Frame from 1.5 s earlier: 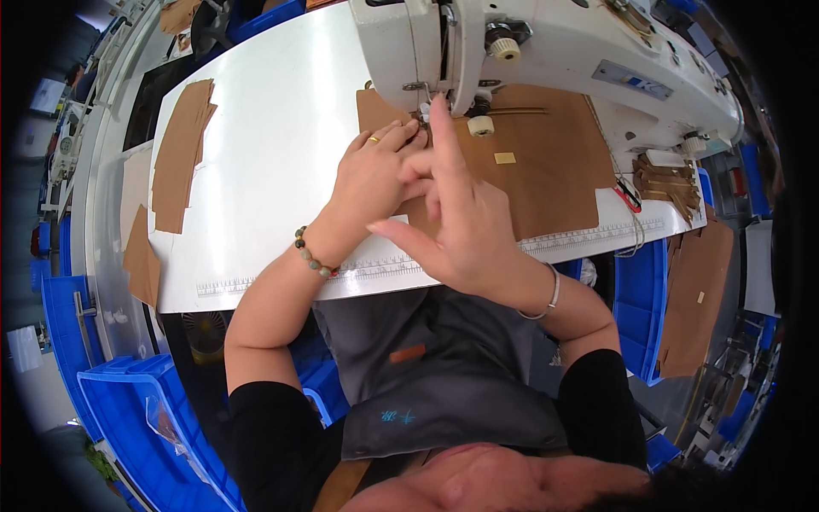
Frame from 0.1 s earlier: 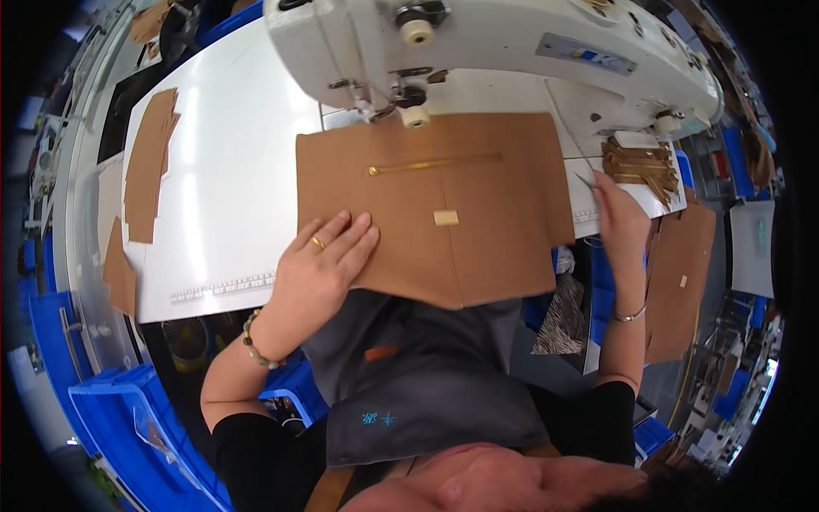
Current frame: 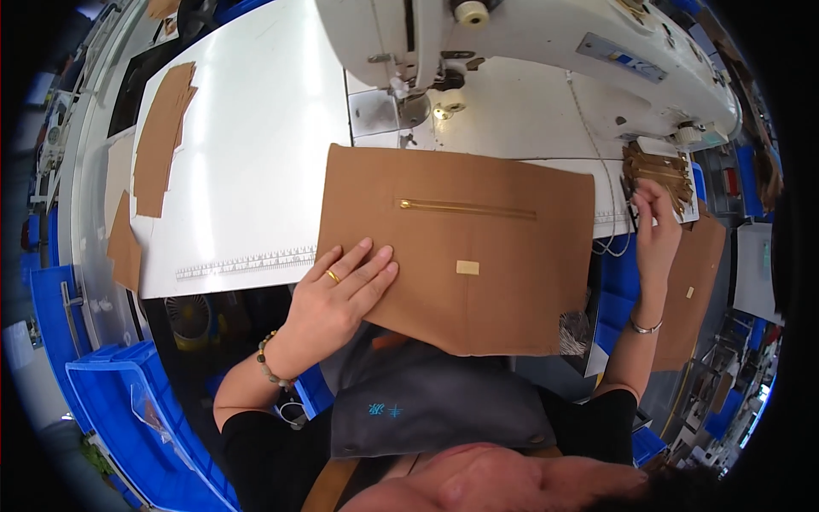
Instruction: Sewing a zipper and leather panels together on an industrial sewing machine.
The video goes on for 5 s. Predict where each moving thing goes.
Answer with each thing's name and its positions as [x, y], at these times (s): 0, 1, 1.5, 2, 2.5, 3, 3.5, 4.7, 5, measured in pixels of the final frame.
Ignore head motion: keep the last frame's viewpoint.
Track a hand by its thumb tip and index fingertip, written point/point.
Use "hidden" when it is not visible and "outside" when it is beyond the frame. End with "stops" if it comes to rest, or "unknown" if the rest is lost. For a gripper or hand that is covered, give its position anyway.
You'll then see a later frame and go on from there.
large brown panel with gold zipper and label: [461, 246] [466, 238] [467, 242] [423, 246] [706, 284] [692, 283] stops
red and black thread snips: [631, 205] [433, 132] [585, 146] [622, 178] stops
brown zipper with gold teeth: hidden hidden hidden hidden hidden hidden [654, 160] [494, 199] [495, 209]
left hand: [368, 292]/[391, 264] [385, 278]/[400, 267] [383, 277]/[397, 269] [362, 279]/[371, 270] [351, 264]/[332, 236] [352, 263]/[337, 236] [358, 264]/[340, 238] [218, 190]/[216, 178] [162, 176]/[164, 176]
right hand: [641, 196]/[641, 179] [449, 142]/[433, 127] [585, 151]/[581, 126] [441, 206]/[486, 188] [734, 276]/[751, 285] [696, 239]/[698, 235] [671, 181]/[667, 161] [529, 179]/[509, 163] [518, 184]/[491, 165]

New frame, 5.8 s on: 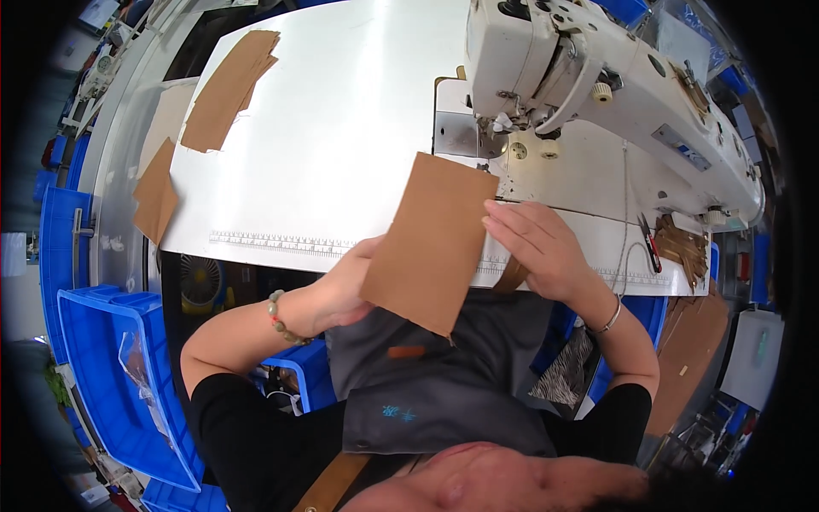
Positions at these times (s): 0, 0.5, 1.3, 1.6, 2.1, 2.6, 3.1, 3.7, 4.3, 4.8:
brown zipper with gold teeth: [514, 271] [513, 243] [511, 251] [505, 243] [491, 231] [499, 229] [511, 228] [519, 242] [505, 284] [492, 318]
small brown rectangular panel: [430, 243] [479, 239] [479, 234] [479, 230] [481, 231] [484, 234] [495, 231] [497, 218] [499, 210] [499, 211]
left hand: [412, 256]/[429, 242] [443, 129]/[456, 111] [424, 121]/[430, 98] [444, 202]/[455, 213] [458, 203]/[480, 167] [464, 212]/[475, 161] [470, 204]/[476, 154] [437, 298]/[470, 257] [436, 309]/[461, 283] [462, 211]/[477, 176]
right hand: [520, 248]/[493, 222] [497, 206]/[477, 185] [503, 205]/[485, 170] [500, 206]/[484, 169] [494, 206]/[485, 180] [499, 195]/[484, 166] [501, 185]/[488, 157] [504, 200]/[480, 177] [492, 302]/[475, 273] [491, 311]/[475, 277]

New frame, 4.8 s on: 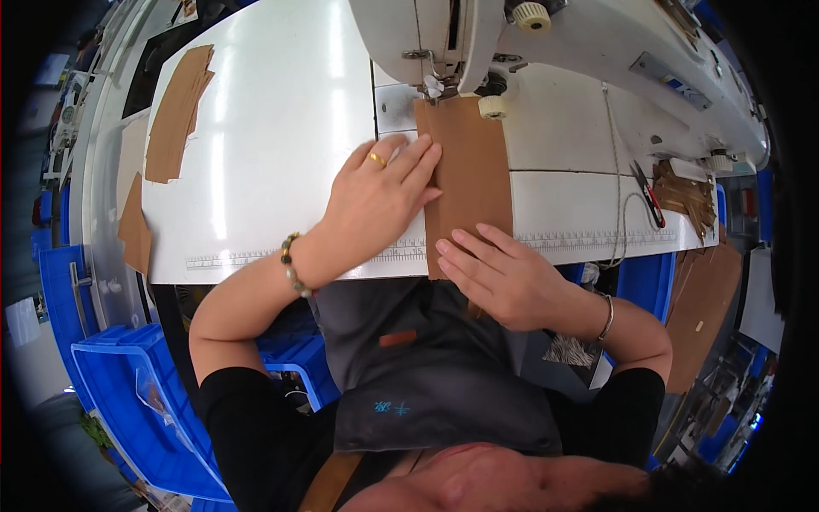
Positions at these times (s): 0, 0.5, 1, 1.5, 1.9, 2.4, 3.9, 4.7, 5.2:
brown zipper with gold teeth: [476, 302] [463, 206] [458, 197] [455, 194] [456, 194] [451, 200] [451, 195] [447, 190] [446, 186]
left hand: [425, 190]/[435, 149] [436, 184]/[431, 129] [430, 186]/[429, 122] [421, 192]/[426, 134] [421, 193]/[429, 127] [423, 187]/[428, 123] [424, 217]/[448, 186] [430, 247]/[450, 215] [429, 260]/[449, 216]
right hand: [475, 294]/[451, 260] [474, 189]/[468, 173] [463, 179]/[445, 155] [457, 170]/[442, 141] [463, 176]/[440, 146] [460, 185]/[438, 142] [466, 282]/[458, 267] [456, 284]/[453, 275] [445, 187]/[442, 146]

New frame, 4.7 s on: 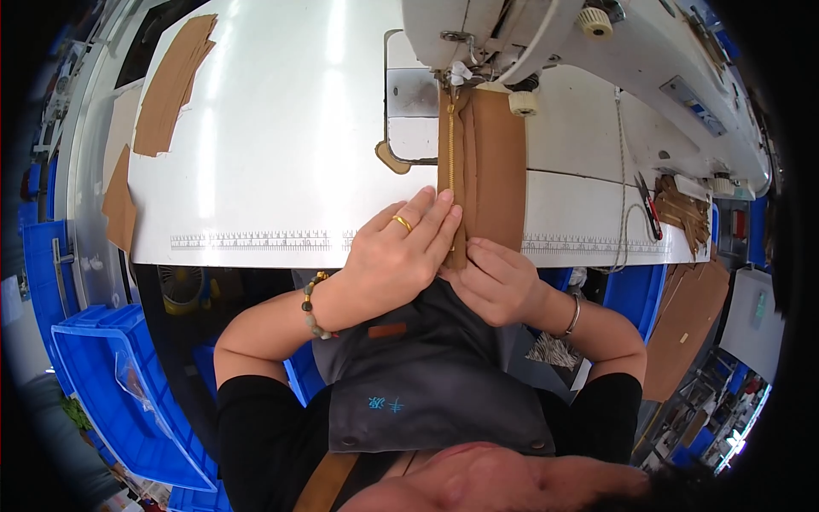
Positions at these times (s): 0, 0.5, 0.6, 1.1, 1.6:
large brown panel with zipper slot: [119, 186] [119, 186] [119, 186] [119, 186] [102, 228]
left hand: [430, 240]/[455, 207] [428, 252]/[453, 209] [431, 253]/[453, 208] [366, 259]/[352, 219] [57, 228]/[60, 232]
right hand: [453, 279]/[452, 269] [450, 179]/[452, 136] [452, 179]/[443, 121] [454, 204]/[450, 123] [461, 200]/[455, 119]

